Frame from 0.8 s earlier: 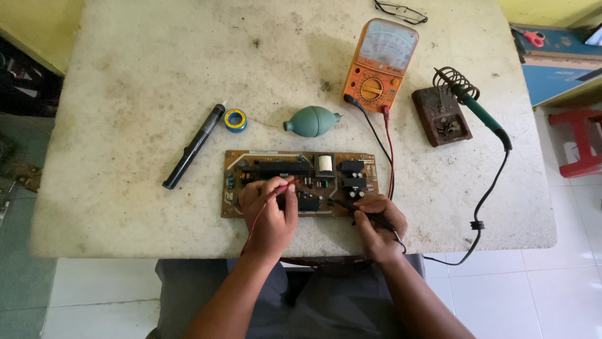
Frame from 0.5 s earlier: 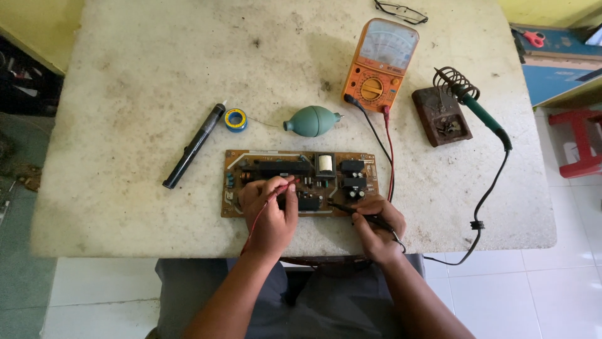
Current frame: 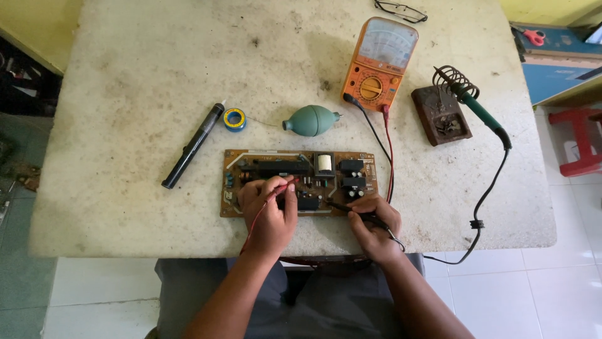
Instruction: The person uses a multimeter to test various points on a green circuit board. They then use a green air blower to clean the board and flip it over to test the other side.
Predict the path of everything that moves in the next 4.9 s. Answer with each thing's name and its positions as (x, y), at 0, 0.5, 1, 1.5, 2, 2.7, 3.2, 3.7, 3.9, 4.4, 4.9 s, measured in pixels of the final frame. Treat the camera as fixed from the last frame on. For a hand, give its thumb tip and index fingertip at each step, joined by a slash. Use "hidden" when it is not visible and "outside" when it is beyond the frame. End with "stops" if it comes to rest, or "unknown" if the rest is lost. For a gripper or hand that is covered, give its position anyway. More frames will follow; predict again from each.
red multimeter probe: (281, 188) (280, 189) (280, 189) (280, 194) (297, 249) (306, 248) (306, 243) (306, 243) (304, 243) (306, 239) (305, 238)
left hand: (290, 185)/(288, 185) (291, 184)/(288, 184) (291, 185)/(288, 185) (288, 193)/(287, 192) (314, 233)/(312, 234) (316, 230)/(323, 224) (315, 227)/(322, 223) (316, 227)/(322, 223) (317, 227)/(318, 226) (318, 224)/(319, 223) (316, 223)/(320, 221)
right hand: (349, 211)/(354, 210) (349, 210)/(355, 210) (348, 210)/(354, 210) (349, 210)/(354, 209) (349, 210)/(353, 209) (348, 210)/(354, 209) (349, 215)/(356, 214) (345, 215)/(351, 214) (345, 215)/(351, 214) (345, 215)/(351, 214) (361, 216)/(368, 220)

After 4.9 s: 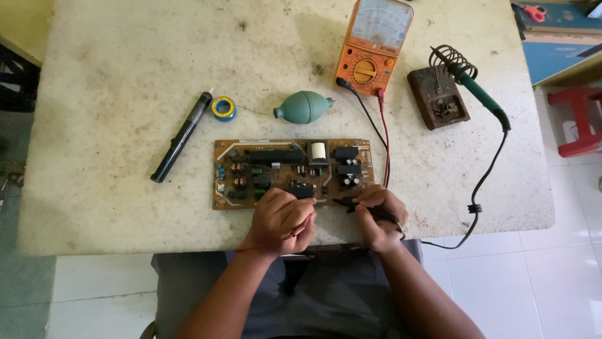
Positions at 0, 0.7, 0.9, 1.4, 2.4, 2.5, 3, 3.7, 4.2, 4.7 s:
red multimeter probe: (300, 229) (301, 228) (302, 228) (301, 228) (306, 228) (306, 228) (305, 228) (306, 228) (318, 240) (319, 240)
left hand: (311, 214)/(314, 212) (313, 215)/(315, 213) (313, 215)/(314, 213) (314, 215)/(315, 213) (320, 211)/(320, 212) (320, 212)/(320, 212) (320, 212)/(321, 211) (320, 214)/(321, 213) (332, 226)/(337, 217) (330, 219)/(333, 216)

